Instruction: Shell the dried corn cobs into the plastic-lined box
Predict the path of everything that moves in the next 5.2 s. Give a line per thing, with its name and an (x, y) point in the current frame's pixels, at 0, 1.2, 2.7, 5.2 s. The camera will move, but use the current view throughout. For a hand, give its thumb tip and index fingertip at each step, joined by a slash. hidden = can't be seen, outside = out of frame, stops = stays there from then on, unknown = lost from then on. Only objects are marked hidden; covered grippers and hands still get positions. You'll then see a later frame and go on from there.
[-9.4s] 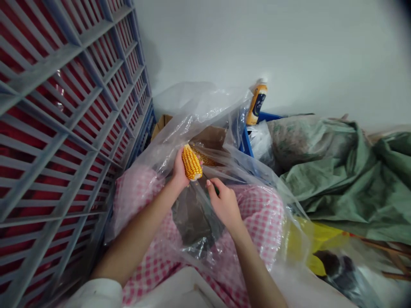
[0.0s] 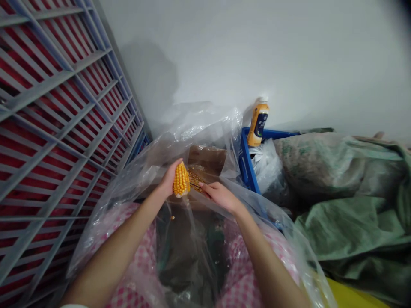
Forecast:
right hand: (198, 183)/(209, 199) (196, 186)/(203, 202) (195, 179)/(195, 195) (201, 187)/(197, 201)

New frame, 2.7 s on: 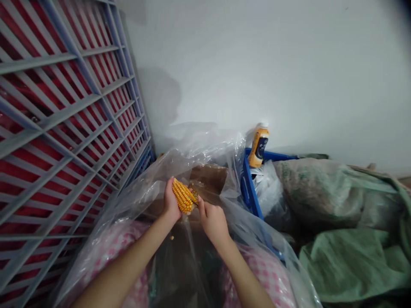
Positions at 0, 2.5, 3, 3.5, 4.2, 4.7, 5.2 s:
dried yellow corn cob: (183, 197) (186, 199) (188, 200) (189, 197) (189, 187) (185, 192) (185, 194)
green-handled screwdriver: (196, 204) (199, 213) (199, 207) (199, 206) (198, 207) (201, 206) (198, 209)
left hand: (174, 179)/(180, 184) (173, 181)/(180, 186) (177, 182)/(183, 187) (176, 175)/(182, 182) (195, 182)/(192, 190) (179, 173)/(184, 179) (173, 176)/(181, 182)
right hand: (199, 198)/(198, 216) (204, 207)/(199, 222) (201, 202)/(198, 218) (201, 200)/(201, 221) (201, 202)/(204, 221) (203, 200)/(212, 219) (201, 201)/(203, 223)

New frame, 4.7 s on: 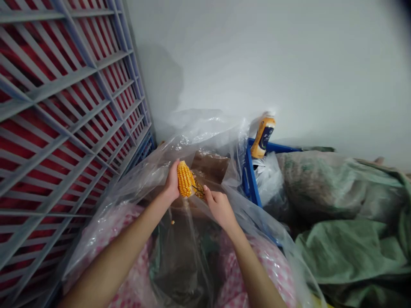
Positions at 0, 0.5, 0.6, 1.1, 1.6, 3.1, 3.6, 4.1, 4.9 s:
dried yellow corn cob: (185, 179) (185, 181) (185, 182) (186, 186) (189, 181) hidden hidden (187, 189) (184, 184)
green-handled screwdriver: (201, 192) (198, 195) (198, 195) (197, 198) (200, 194) (194, 206) (193, 209) (195, 203) (200, 198)
left hand: (180, 160)/(185, 166) (174, 163)/(182, 169) (173, 164)/(181, 169) (172, 167)/(181, 173) (183, 160)/(184, 167) unknown
right hand: (204, 186)/(212, 205) (202, 188)/(203, 208) (202, 188)/(200, 209) (202, 188)/(199, 207) (201, 182)/(201, 202) (198, 195)/(194, 213) (198, 199)/(191, 216) (197, 190)/(196, 207) (202, 196)/(208, 215)

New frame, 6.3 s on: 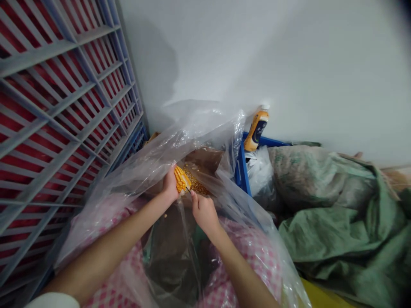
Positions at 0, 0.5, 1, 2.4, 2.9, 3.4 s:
dried yellow corn cob: (182, 180) (182, 178) (179, 175) (161, 163) (164, 165) (187, 202)
green-handled screwdriver: (191, 192) (189, 192) (187, 188) (178, 190) (174, 190) (167, 249)
orange-handled metal tool: hidden hidden (225, 178) (197, 176) (211, 174) (204, 180)
left hand: (176, 165)/(179, 168) (176, 159)/(178, 167) (171, 157)/(178, 163) (150, 144)/(158, 146) (159, 147)/(163, 150) (198, 176)/(202, 188)
right hand: (192, 192)/(188, 206) (191, 191)/(185, 207) (189, 184)/(189, 203) (193, 181)/(197, 179) (210, 180)/(209, 191) (202, 199)/(196, 193)

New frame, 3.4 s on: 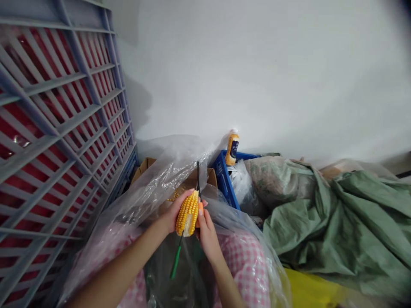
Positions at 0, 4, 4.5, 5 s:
dried yellow corn cob: (187, 214) (177, 198) (179, 201) (182, 202)
green-handled screwdriver: (177, 258) (249, 250) (279, 186) (234, 170)
orange-handled metal tool: (199, 193) (170, 181) (172, 180) (176, 180)
left hand: (194, 191)/(198, 200) (181, 184)/(180, 187) (184, 186)/(184, 190) unknown
right hand: (199, 210)/(193, 207) (250, 259)/(250, 247) (280, 180)/(272, 185) (236, 168)/(235, 171)

